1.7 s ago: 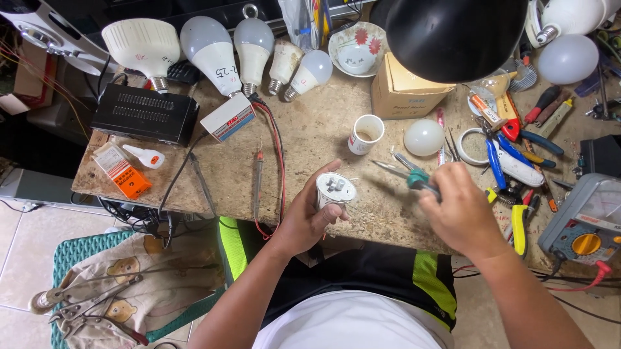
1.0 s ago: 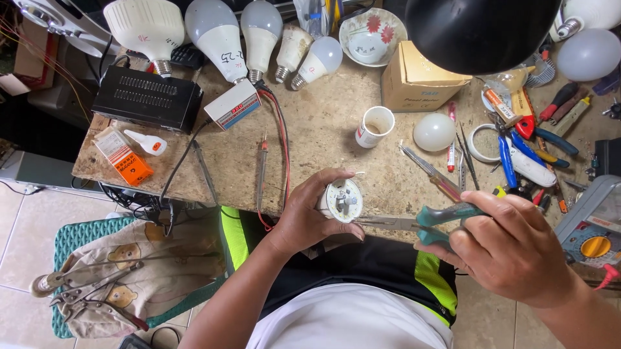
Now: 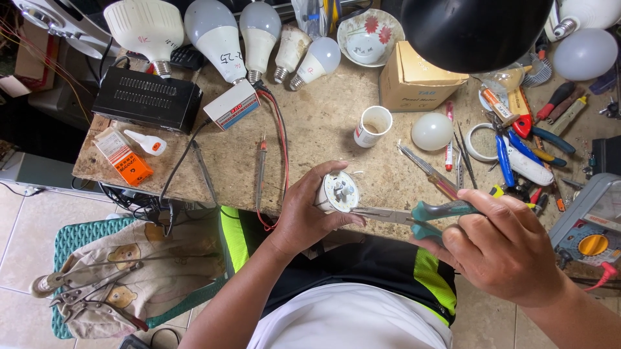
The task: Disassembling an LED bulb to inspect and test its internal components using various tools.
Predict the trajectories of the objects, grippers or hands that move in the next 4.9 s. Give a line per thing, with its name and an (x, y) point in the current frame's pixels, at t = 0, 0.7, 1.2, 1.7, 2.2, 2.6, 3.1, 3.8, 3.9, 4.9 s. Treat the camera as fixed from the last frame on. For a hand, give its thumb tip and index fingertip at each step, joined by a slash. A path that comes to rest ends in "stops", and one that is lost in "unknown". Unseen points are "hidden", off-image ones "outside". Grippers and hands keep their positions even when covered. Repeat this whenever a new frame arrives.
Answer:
opened white LED bulb body: (338, 193) (335, 191) (335, 190) (336, 190) (334, 191) (329, 188) (331, 180) (292, 173) (289, 175) (309, 179)
teal-handled long-nose pliers: (415, 219) (412, 221) (415, 218) (414, 219) (410, 225) (442, 207) (432, 190) (454, 191) stops
left hand: (361, 223)/(343, 166) (363, 215)/(338, 168) (365, 219)/(337, 167) (365, 219)/(336, 165) (363, 213)/(332, 169) (353, 208)/(322, 160) (350, 193)/(331, 152) (307, 179)/(288, 148) (304, 181)/(282, 150) (323, 188)/(286, 145)
right hand: (413, 237)/(455, 237) (409, 241)/(450, 244) (411, 238)/(451, 236) (412, 236)/(457, 240) (409, 241)/(446, 245) (437, 233)/(464, 229) (423, 212)/(445, 214) (337, 214)/(363, 169) (339, 212)/(368, 166) (333, 217)/(363, 163)

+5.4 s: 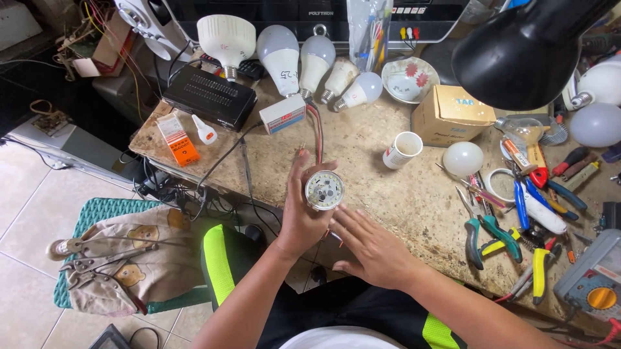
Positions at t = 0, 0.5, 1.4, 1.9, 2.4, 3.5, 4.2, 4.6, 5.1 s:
opened white LED bulb body: (323, 191) (327, 202) (389, 188) (379, 189) (382, 191) stops
teal-handled long-nose pliers: (477, 222) (477, 222) (477, 222) (487, 211) (494, 202) (513, 175) stops
yellow-handled wire stripper: (528, 243) (528, 243) (528, 243) (528, 243) (528, 243) (528, 243) (527, 232) (520, 231) (516, 229)
red and white marker: (479, 186) (479, 186) hidden hidden (508, 134) stops
blue-handled cutters: (526, 196) (526, 196) (526, 196) (542, 192) (557, 187) (556, 181) stops
white tape roll: (503, 185) (503, 185) (503, 185) (514, 177) hidden hidden hidden hidden hidden
left hand: (331, 204)/(307, 155) (332, 213)/(311, 166) (413, 204)/(379, 155) (397, 201)/(373, 160) (399, 199)/(382, 162) (399, 199)/(385, 164) stops
right hand: (331, 268)/(328, 220) (330, 280)/(316, 255) (457, 253)/(499, 222) (477, 187)/(485, 173) (500, 160)/(514, 145) (475, 187)/(463, 173) (520, 243)/(538, 233) (517, 248)/(531, 226) (528, 246)/(538, 225)

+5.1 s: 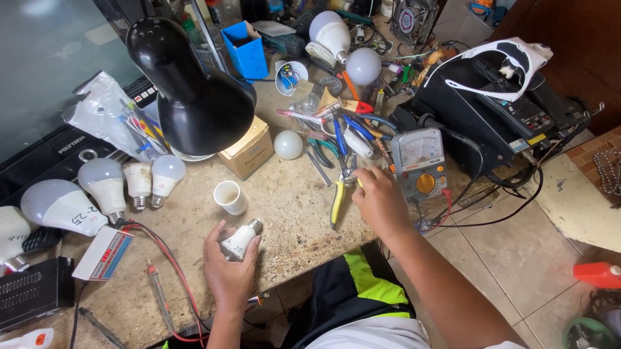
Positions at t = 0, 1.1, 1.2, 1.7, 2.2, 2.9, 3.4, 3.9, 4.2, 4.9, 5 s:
opened white LED bulb body: (241, 240) (239, 234) (247, 229) (249, 219) stops
red-tipped multimeter probe: hidden (363, 198) (357, 200) (348, 202) (279, 269) (208, 267) (219, 265) (213, 266) (215, 260) stops
black-tipped multimeter probe: hidden (370, 198) (364, 200) (356, 207) (297, 275) (307, 216) (275, 247) (294, 212) (295, 201) stops
yellow-handled wire stripper: (347, 184) (317, 113) stops
left hand: (257, 241)/(222, 222) (264, 238)/(224, 221) (273, 233)/(232, 213) (266, 228)/(216, 217) (277, 273)/(269, 267) (214, 254)/(216, 252) (227, 253)/(231, 250) (220, 251)/(226, 247) (221, 247)/(227, 245) (224, 247)/(229, 244) (225, 246)/(230, 244)
right hand: (362, 190)/(355, 172) (375, 219)/(376, 191) (369, 224)/(368, 196) (363, 228)/(360, 204) (305, 292)/(301, 266) (322, 212)/(299, 205) (272, 253)/(263, 243) (275, 216)/(276, 205) (273, 200)/(274, 194) (276, 201)/(275, 201) (275, 200)/(275, 201)

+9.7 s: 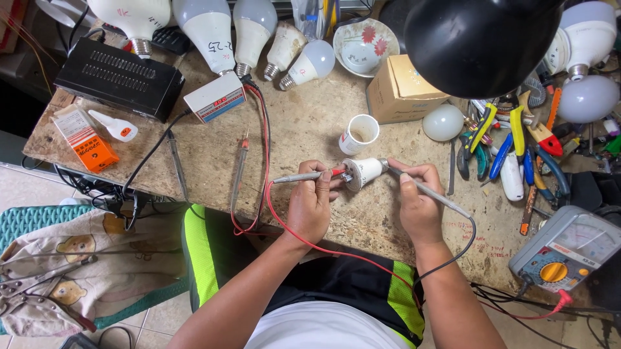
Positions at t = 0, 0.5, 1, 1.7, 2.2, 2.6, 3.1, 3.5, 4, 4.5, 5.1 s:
opened white LED bulb body: (364, 173) (364, 173) (364, 173) (364, 173) (364, 173) (364, 173) (364, 173) (364, 173) (364, 173) (359, 174) (428, 157)
red-tipped multimeter probe: (310, 176) (309, 176) (306, 177) (308, 179) (308, 176) (307, 177) (310, 177) (308, 177) (310, 177) (306, 180) (337, 135)
black-tipped multimeter probe: (429, 191) (430, 192) (424, 192) (429, 193) (428, 191) (429, 191) (438, 181) (436, 180) (437, 180) (382, 208) (457, 189)
left hand: (326, 171)/(328, 174) (326, 172)/(327, 173) (325, 172)/(326, 173) (327, 174)/(328, 175) (326, 173)/(327, 175) (325, 173)/(328, 175) (326, 173)/(328, 176) (326, 173)/(329, 174) (328, 173)/(328, 175) (323, 175)/(326, 174) (373, 147)/(347, 115)
right hand: (403, 175)/(401, 176) (402, 176)/(400, 177) (402, 177)/(399, 176) (405, 178)/(403, 179) (405, 177)/(403, 180) (407, 177)/(405, 180) (415, 170)/(410, 171) (413, 169)/(408, 171) (413, 170)/(408, 171) (365, 191)/(369, 185) (418, 168)/(452, 167)

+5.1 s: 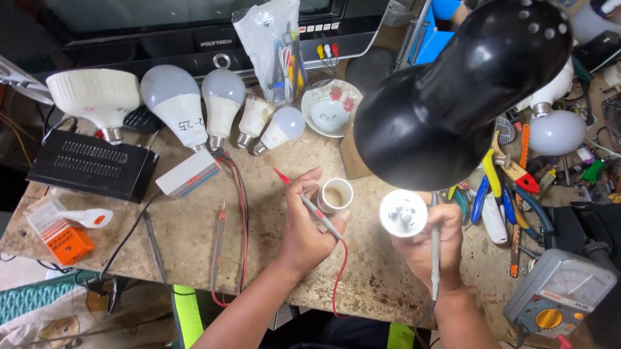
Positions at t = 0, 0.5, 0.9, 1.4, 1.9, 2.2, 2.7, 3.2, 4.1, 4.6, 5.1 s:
opened white LED bulb body: (404, 214) (386, 205) (380, 199) (350, 201) (347, 198) (345, 199) (338, 198) stops
red-tipped multimeter probe: (309, 205) (318, 212) (317, 211) (317, 210) (317, 215) (309, 212) (346, 285) (513, 216) (489, 253) stops
black-tipped multimeter probe: (436, 247) (420, 234) (411, 229) (387, 227) (389, 227) (393, 229) (393, 317) (526, 267) (466, 260) stops
white paper cup: (336, 196) (340, 201) (338, 198) (336, 206) (336, 209) (334, 210) (328, 208) (328, 208) (328, 208) (328, 208) hidden
left hand: (347, 212)/(316, 185) (355, 216)/(325, 197) (350, 211)/(326, 199) (345, 210)/(325, 200) (353, 221)/(322, 210) (355, 220)/(316, 206) (362, 301)/(356, 279) (352, 312)/(353, 292) (212, 318)/(205, 311) unknown
right hand: (395, 226)/(427, 224) (371, 217)/(411, 208) (366, 214)/(403, 206) (340, 223)/(380, 207) (343, 225)/(380, 205) (351, 224)/(384, 204) (354, 324)/(368, 305) (508, 248)/(524, 228) (372, 292)/(374, 276) (353, 290)/(369, 292) (354, 283)/(359, 290)

